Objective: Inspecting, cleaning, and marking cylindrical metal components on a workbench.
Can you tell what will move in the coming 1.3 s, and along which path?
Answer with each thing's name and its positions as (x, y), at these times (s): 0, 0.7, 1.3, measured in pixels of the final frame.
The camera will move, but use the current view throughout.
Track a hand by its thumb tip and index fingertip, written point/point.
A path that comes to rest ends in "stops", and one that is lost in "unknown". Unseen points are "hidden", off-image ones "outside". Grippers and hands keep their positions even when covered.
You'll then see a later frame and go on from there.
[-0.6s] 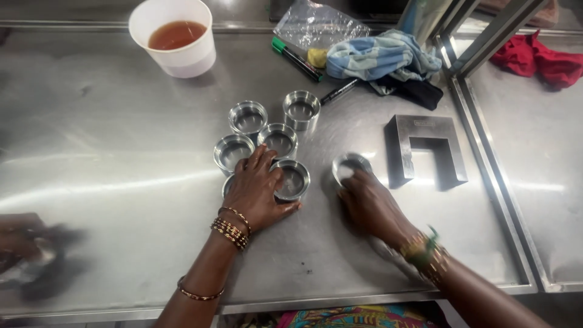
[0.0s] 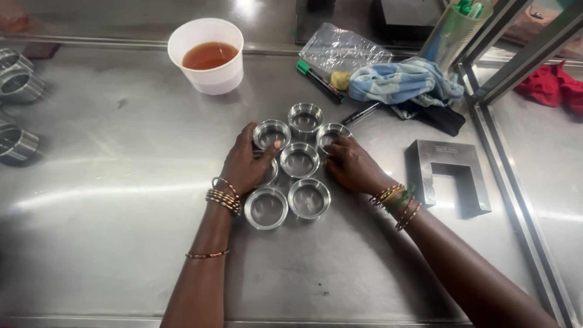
shiny steel cylindrical cup: (305, 120) (305, 120) (292, 127)
left hand: (278, 147)/(254, 123) (273, 140)/(258, 124) (274, 139)/(268, 134)
right hand: (328, 163)/(326, 150) (333, 161)/(328, 149) (298, 147)/(300, 137)

